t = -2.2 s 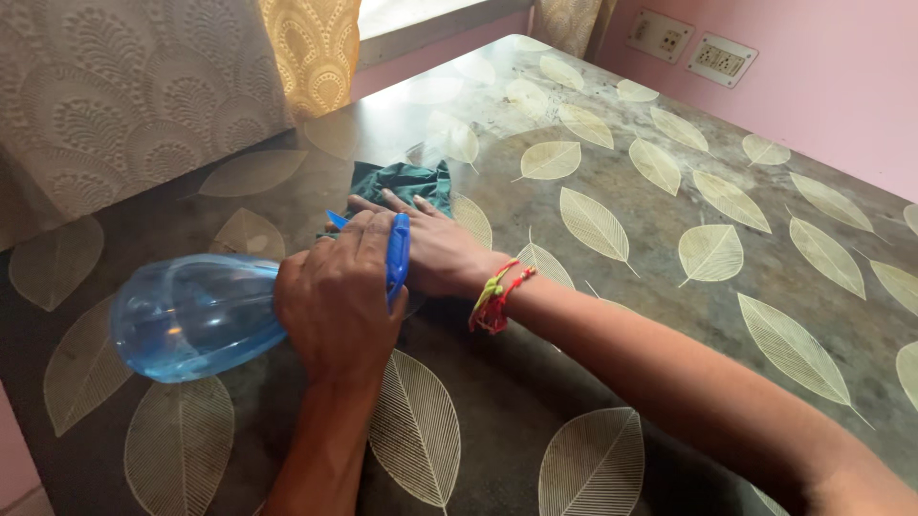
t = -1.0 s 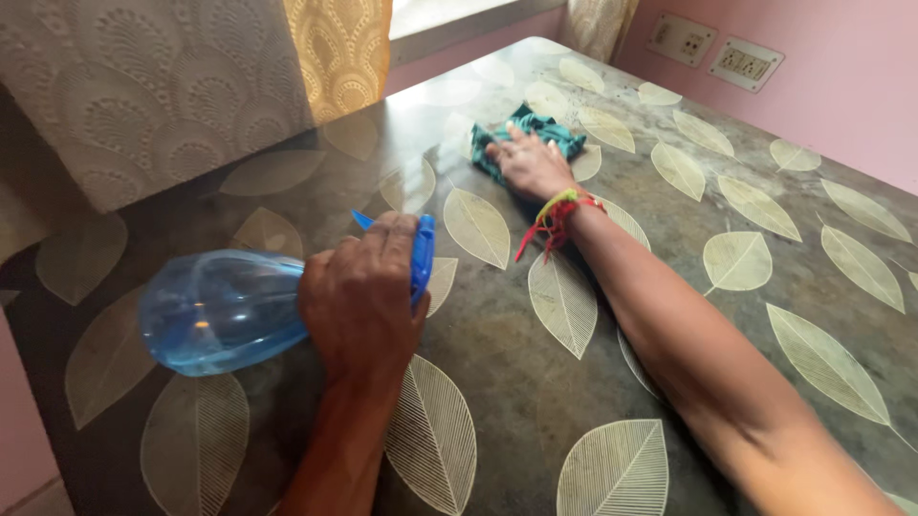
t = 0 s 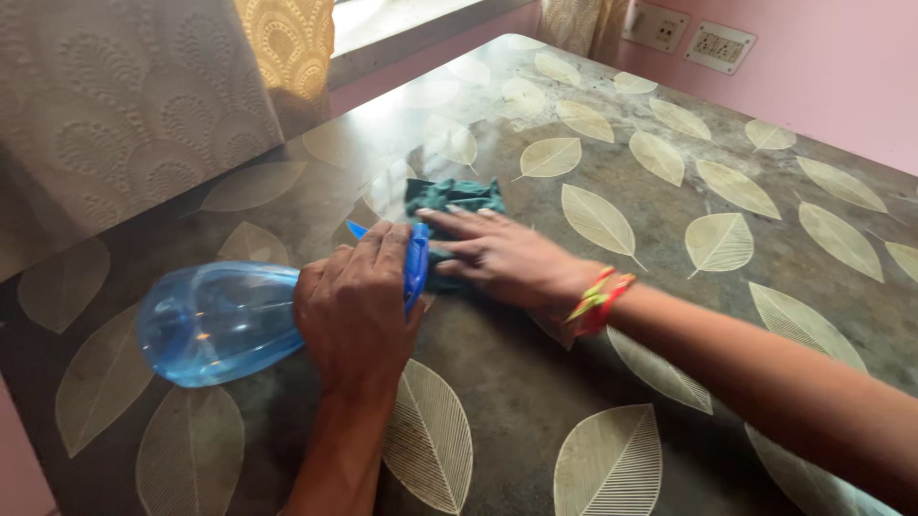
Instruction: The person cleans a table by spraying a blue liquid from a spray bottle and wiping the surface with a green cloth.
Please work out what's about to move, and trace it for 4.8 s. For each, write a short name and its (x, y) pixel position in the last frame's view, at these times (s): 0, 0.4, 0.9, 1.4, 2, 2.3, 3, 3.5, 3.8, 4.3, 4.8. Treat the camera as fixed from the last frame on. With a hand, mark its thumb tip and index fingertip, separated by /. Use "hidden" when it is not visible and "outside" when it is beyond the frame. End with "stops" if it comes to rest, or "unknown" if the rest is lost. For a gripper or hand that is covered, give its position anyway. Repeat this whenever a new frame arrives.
blue spray bottle: (258, 314) (263, 309) (253, 313) (247, 316) (171, 453) outside (78, 499) (31, 502) (34, 478) (52, 465) (48, 462)
green cloth: (453, 222) (555, 150) (491, 219) (468, 240) (478, 251) (457, 296) (337, 459) (301, 290) (304, 315) (262, 269) (388, 232)
left hand: (414, 287)/(397, 222) (419, 287)/(404, 225) (408, 284)/(395, 221) (403, 290)/(392, 226) (337, 318)/(319, 264) (229, 405)/(213, 362) (242, 356)/(239, 337) (232, 374)/(190, 326) (247, 379)/(204, 320) (258, 381)/(217, 313) (259, 384)/(225, 318)
right hand: (447, 271)/(423, 245) (523, 161)/(521, 142) (487, 248)/(465, 237) (447, 285)/(418, 251) (456, 271)/(436, 234) (431, 340)/(409, 293) outside (273, 334)/(251, 291) (262, 384)/(246, 333) (229, 344)/(199, 295) (362, 292)/(355, 268)

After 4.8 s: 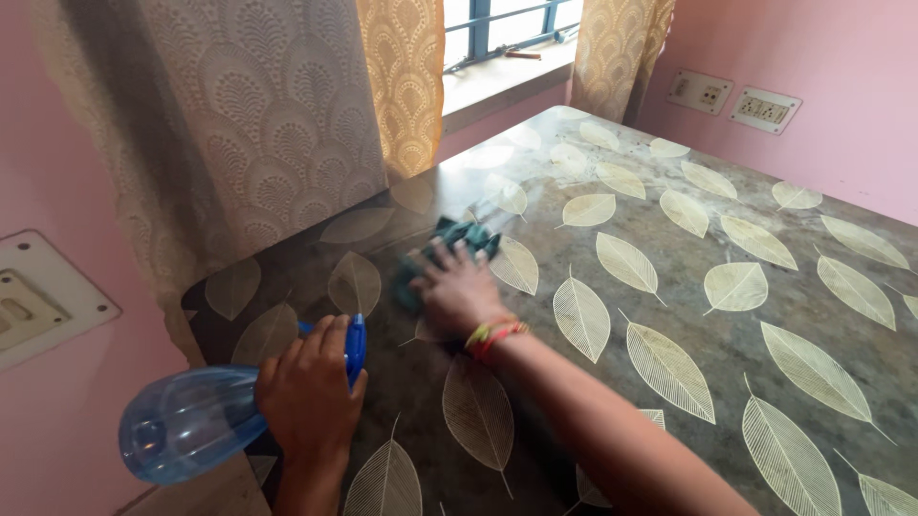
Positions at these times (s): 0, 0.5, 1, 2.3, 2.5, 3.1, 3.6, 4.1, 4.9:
blue spray bottle: (225, 410) (224, 409) (222, 405) (237, 402) (243, 390) (331, 297) (331, 287) (333, 285) (331, 279)
green cloth: (448, 258) (424, 257) (404, 318) (434, 294) (455, 338) (511, 242) (477, 243) (427, 233) (419, 218)
left hand: (357, 369)/(338, 315) (359, 370)/(341, 315) (358, 370)/(340, 313) (371, 376)/(352, 309) (377, 376)/(364, 317) (432, 263)/(417, 238) (432, 269)/(418, 226) (437, 274)/(422, 223) (434, 274)/(425, 222)
right hand: (427, 305)/(420, 288) (402, 275)/(395, 245) (389, 347)/(368, 313) (414, 324)/(402, 286) (449, 378)/(424, 338) (496, 257)/(487, 228) (462, 263)/(442, 240) (429, 284)/(409, 263) (423, 262)/(401, 243)

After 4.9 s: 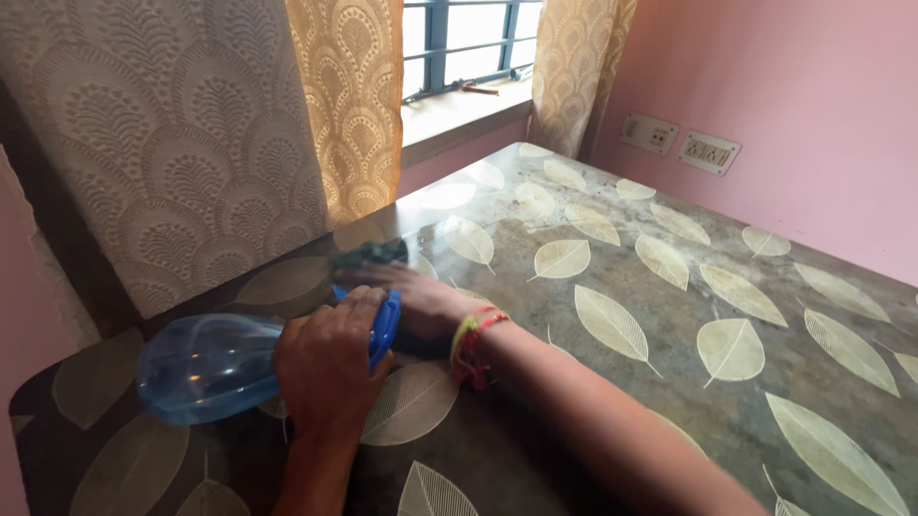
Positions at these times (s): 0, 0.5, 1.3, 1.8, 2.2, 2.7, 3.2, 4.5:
blue spray bottle: (248, 361) (176, 410) (64, 482) (69, 477) (94, 471) (101, 451) (95, 429) (96, 410)
green cloth: (372, 269) (325, 294) (309, 375) (289, 290) (286, 300) (238, 288) (299, 327) (333, 366)
left hand: (385, 348)/(374, 285) (324, 326)/(294, 284) (224, 331)/(199, 327) (222, 319)/(192, 299) (241, 317)/(217, 322) (261, 317)/(220, 302) (269, 326)/(223, 281) (283, 341)/(254, 287)
right hand: (375, 323)/(349, 298) (310, 363)/(293, 337) (262, 443)/(252, 380) (244, 365)/(229, 308) (246, 380)/(234, 329) (235, 348)/(232, 314) (267, 401)/(259, 367) (312, 440)/(300, 364)

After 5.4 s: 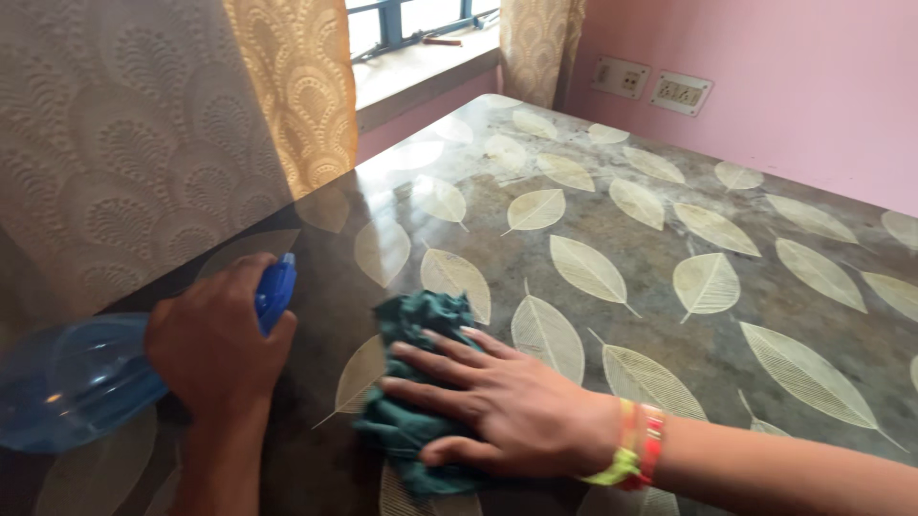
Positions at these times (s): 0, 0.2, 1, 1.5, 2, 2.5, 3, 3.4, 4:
blue spray bottle: (122, 368) (128, 366) (167, 352) (212, 357) (283, 373) (462, 490) (524, 509) (540, 507) (567, 471)
green cloth: (420, 387) (486, 307) (630, 353) (509, 340) (778, 417) outside (804, 495) (803, 424) (760, 446)
left hand: (286, 307)/(261, 254) (284, 310)/(262, 256) (296, 324)/(295, 265) (345, 348)/(355, 288) (380, 361)/(397, 305) (584, 477)/(605, 411) outside/(678, 445) (659, 506)/(685, 443) (682, 489)/(710, 443)
right hand: (430, 459)/(392, 380) (479, 352)/(460, 288) (612, 401)/(591, 328) (489, 396)/(480, 320) (750, 452)/(751, 372) outside outside/(770, 485) (803, 467)/(766, 397) (753, 498)/(720, 423)

